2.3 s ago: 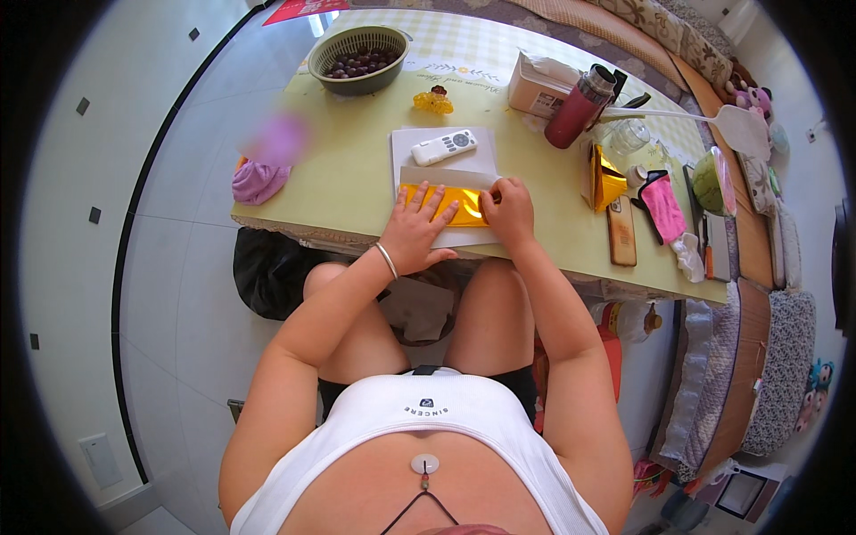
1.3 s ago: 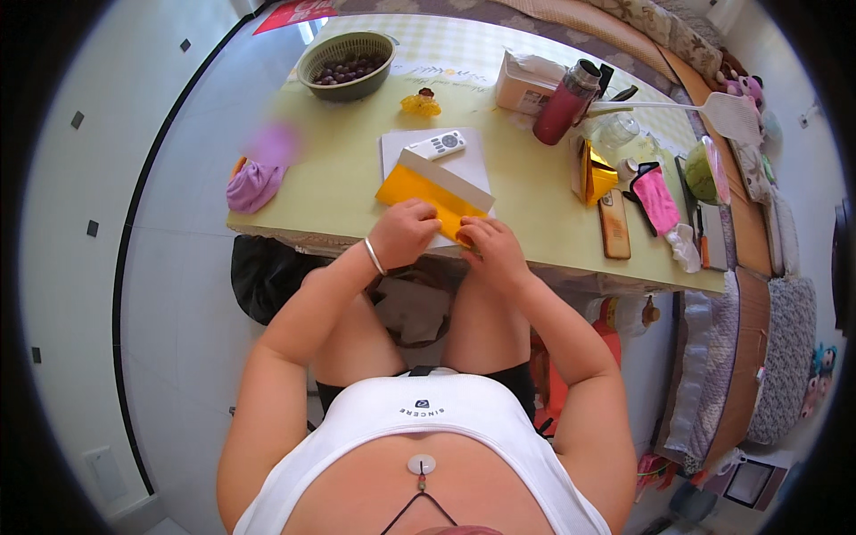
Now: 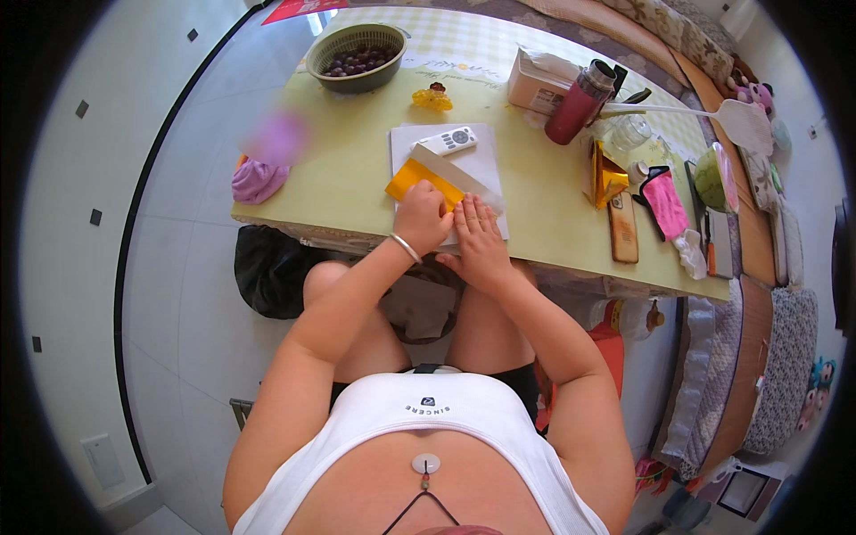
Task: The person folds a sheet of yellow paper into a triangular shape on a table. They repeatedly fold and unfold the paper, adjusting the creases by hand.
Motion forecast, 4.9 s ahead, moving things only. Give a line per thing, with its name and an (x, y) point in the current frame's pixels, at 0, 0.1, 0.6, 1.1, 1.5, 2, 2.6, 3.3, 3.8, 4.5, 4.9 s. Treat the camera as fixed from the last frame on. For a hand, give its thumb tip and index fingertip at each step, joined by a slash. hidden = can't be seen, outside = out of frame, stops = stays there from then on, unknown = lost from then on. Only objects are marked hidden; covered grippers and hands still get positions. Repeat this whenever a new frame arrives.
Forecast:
gold foil paper: (441, 179) (444, 182) (439, 214) (443, 204) (442, 204) (433, 207) (437, 206) (448, 218) (447, 221) stops
left hand: (448, 212)/(440, 214) (431, 216)/(430, 209) (402, 229)/(406, 224) (417, 210)/(418, 192) (416, 207)/(417, 190) (413, 211)/(410, 198) (417, 212)/(418, 203) (433, 212)/(423, 177) (431, 218)/(431, 199) (416, 214)/(418, 204) (421, 230)/(423, 207)
right hand: (440, 256)/(457, 205) (441, 261)/(448, 209) (467, 247)/(457, 226) (438, 225)/(446, 221) (433, 224)/(430, 209) (433, 226)/(432, 205) (434, 230)/(430, 207) (476, 191)/(458, 160) (459, 231)/(454, 198) (459, 235)/(457, 200) unknown

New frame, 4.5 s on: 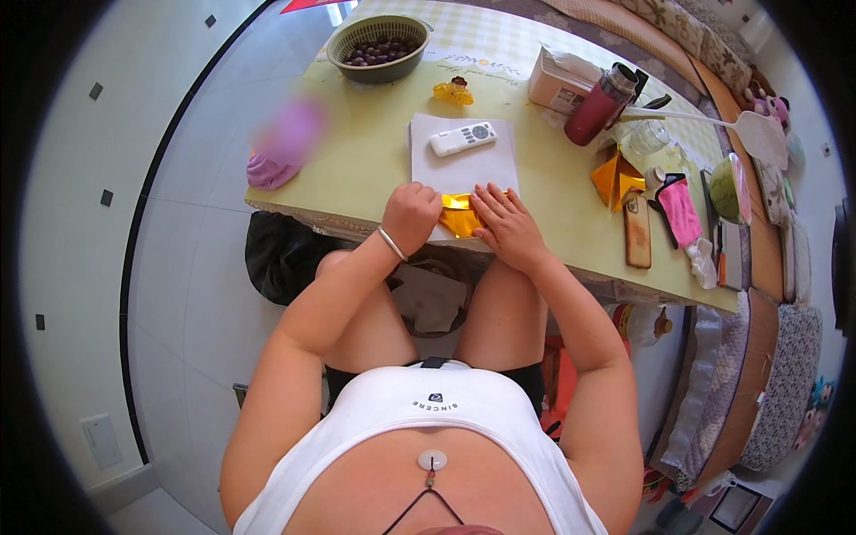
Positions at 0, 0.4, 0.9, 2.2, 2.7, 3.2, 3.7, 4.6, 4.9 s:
gold foil paper: (459, 215) (459, 217) (456, 216) (460, 165) (469, 154) (475, 162) (479, 165) (481, 178) (474, 181)
left hand: (432, 207)/(435, 197) (436, 224)/(439, 200) (447, 279)/(463, 224) (410, 169)/(404, 166) (419, 158)/(420, 153) (426, 163)/(426, 149) (431, 164)/(431, 152) (434, 183)/(434, 176) (429, 186)/(426, 179)

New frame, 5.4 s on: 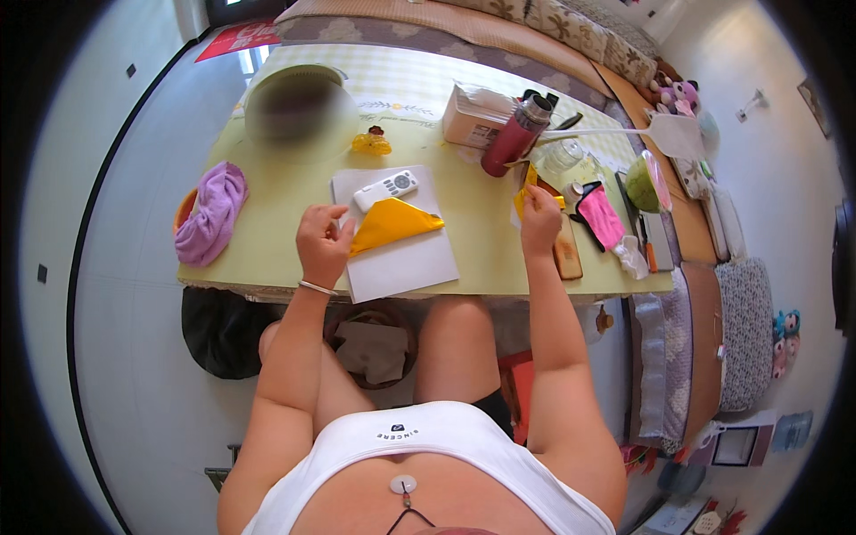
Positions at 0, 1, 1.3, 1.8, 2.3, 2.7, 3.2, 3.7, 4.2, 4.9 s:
gold foil paper: (531, 193) (393, 236) (388, 227) (400, 219) (399, 219) (411, 238) (429, 261) stops
left hand: (350, 220)/(345, 211) (363, 232)/(363, 222) (356, 228)/(353, 214) (361, 229)/(365, 220) (357, 224)/(360, 212) (371, 248)/(367, 240) (444, 327)/(434, 276) (429, 309)/(419, 255) (418, 296)/(416, 255) (421, 299)/(430, 246)
right hand: (526, 198)/(528, 186) (423, 239)/(417, 230) (420, 250)/(414, 239) (440, 236)/(438, 223) (440, 227)/(445, 214) (451, 241)/(455, 231) (468, 264)/(477, 241) (420, 289)/(443, 243) (420, 292)/(445, 240) (419, 298)/(437, 239)

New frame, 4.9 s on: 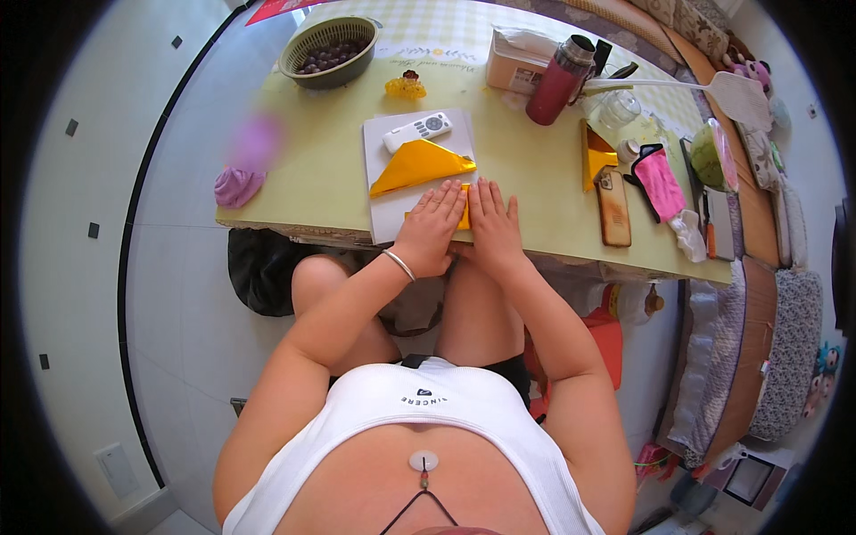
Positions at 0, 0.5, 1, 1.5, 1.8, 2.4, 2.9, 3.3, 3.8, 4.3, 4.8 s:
gold foil paper: (464, 209) (461, 211) (454, 228) (448, 224) (445, 232) (440, 241) (428, 224) (421, 155) (421, 142) (426, 126) (421, 164)
left hand: (451, 248)/(463, 192) (430, 237)/(433, 221) (402, 222)/(399, 217) (390, 211)/(383, 197) (380, 221)/(387, 206) (377, 239)/(383, 227) (372, 218)/(377, 213) (375, 181)/(379, 175) (370, 153)/(363, 138) (411, 160)/(414, 158) (386, 176)/(389, 174)
right hand: (451, 248)/(474, 186) (489, 234)/(493, 207) (500, 229)/(502, 219) (502, 209)/(514, 207) (505, 213)/(510, 207) (494, 210)/(496, 202) (481, 201)/(483, 199) (478, 157)/(474, 153) (480, 147)/(483, 144) (429, 180)/(428, 176) (482, 174)/(482, 148)

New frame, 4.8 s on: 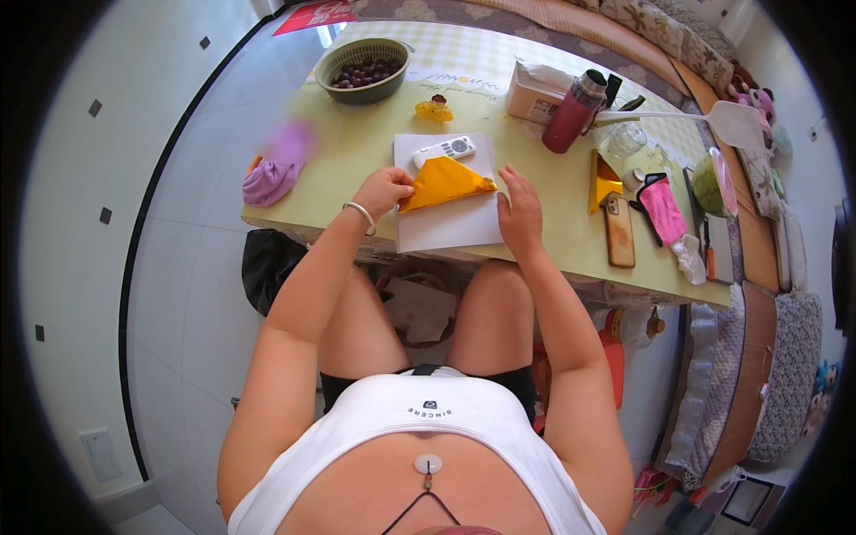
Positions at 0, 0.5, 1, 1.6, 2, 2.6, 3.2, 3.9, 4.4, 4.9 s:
gold foil paper: (445, 182) (449, 179) (463, 185) (461, 183) (480, 178) (447, 183) stops
gold foil paper: (603, 179) (603, 179) (603, 179) (603, 179) (605, 183) (525, 197) (470, 234) (483, 228) stops
left hand: (412, 191)/(415, 189) (427, 194)/(428, 178) (439, 236)/(434, 189) (462, 234)/(454, 180) (468, 241)/(468, 179) (466, 245)/(457, 206) (446, 224)/(448, 201) (459, 231)/(467, 220) (452, 264)/(466, 241) (464, 242)/(466, 220)
right hand: (501, 195)/(502, 170) (472, 201)/(470, 177) (465, 206)/(469, 180) (466, 208)/(469, 177) (600, 204)/(624, 186) (517, 213)/(519, 211) (473, 244)/(479, 224) (502, 226)/(505, 209) (496, 249)/(493, 238) (504, 241)/(500, 228)

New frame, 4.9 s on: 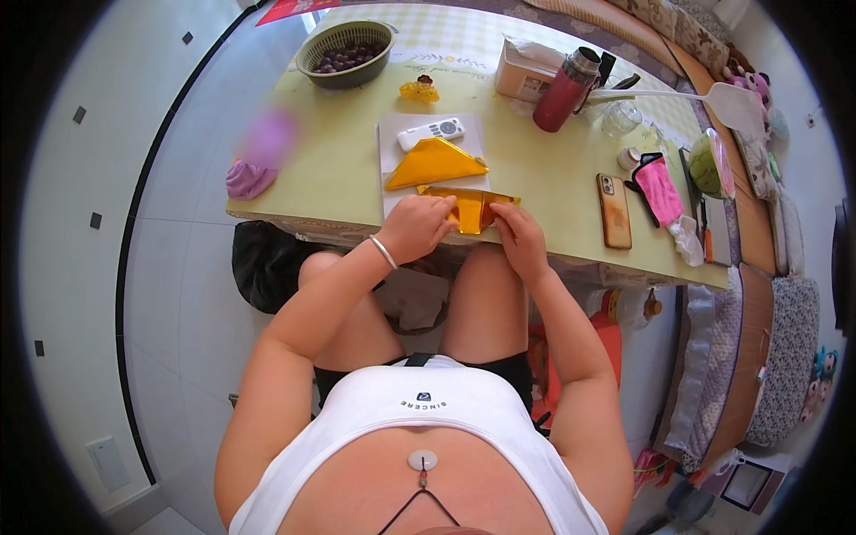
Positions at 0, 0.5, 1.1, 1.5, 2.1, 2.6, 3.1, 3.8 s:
gold foil paper: (469, 210) (471, 214) (468, 233) (475, 199) (461, 195) (448, 201) (439, 217) (424, 184)
left hand: (453, 226)/(455, 203) (451, 204)/(462, 187) (440, 233)/(450, 218) (432, 207)/(425, 199) (411, 199)/(410, 197) (399, 205)/(395, 193) (393, 222)/(393, 212) (388, 201)/(379, 193)
right hand: (496, 224)/(491, 210) (493, 210)/(489, 191) (499, 241)/(497, 222) (516, 215)/(521, 207) (505, 215)/(510, 210) (501, 216)/(499, 205) (483, 224)/(481, 225) (464, 182)/(469, 178)

